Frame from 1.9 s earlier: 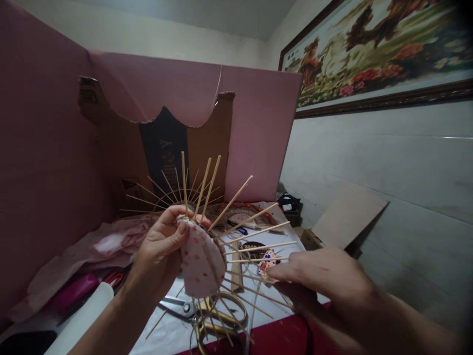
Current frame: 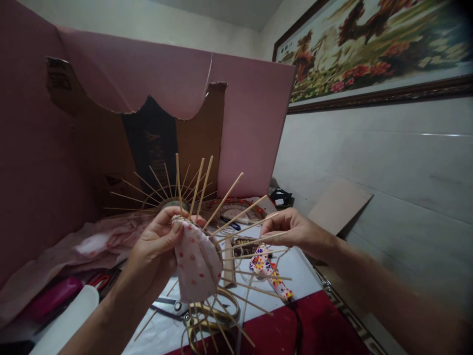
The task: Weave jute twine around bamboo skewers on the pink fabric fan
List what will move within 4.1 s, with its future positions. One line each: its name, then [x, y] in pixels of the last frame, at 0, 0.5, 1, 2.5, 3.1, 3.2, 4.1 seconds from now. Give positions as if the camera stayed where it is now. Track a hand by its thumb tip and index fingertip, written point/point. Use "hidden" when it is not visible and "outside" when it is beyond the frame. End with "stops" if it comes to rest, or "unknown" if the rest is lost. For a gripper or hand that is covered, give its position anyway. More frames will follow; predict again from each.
pink fabric fan with bamboo skewers: [197, 260] [194, 257] [198, 260] [186, 233] [194, 247] [195, 247] [188, 248]
jute twine: [248, 245] [258, 240] [221, 283] [208, 255] [217, 257] [218, 258] [220, 250]
left hand: [190, 222]/[184, 215] [188, 219]/[179, 212] [188, 220]/[179, 215] [170, 215]/[166, 205] [202, 242]/[201, 225] [204, 243]/[204, 226] [201, 243]/[199, 220]
right hand: [261, 241]/[265, 242] [281, 232]/[284, 239] [232, 318]/[228, 322] [206, 250]/[207, 260] [210, 256]/[203, 257] [211, 256]/[204, 258] [221, 254]/[224, 265]

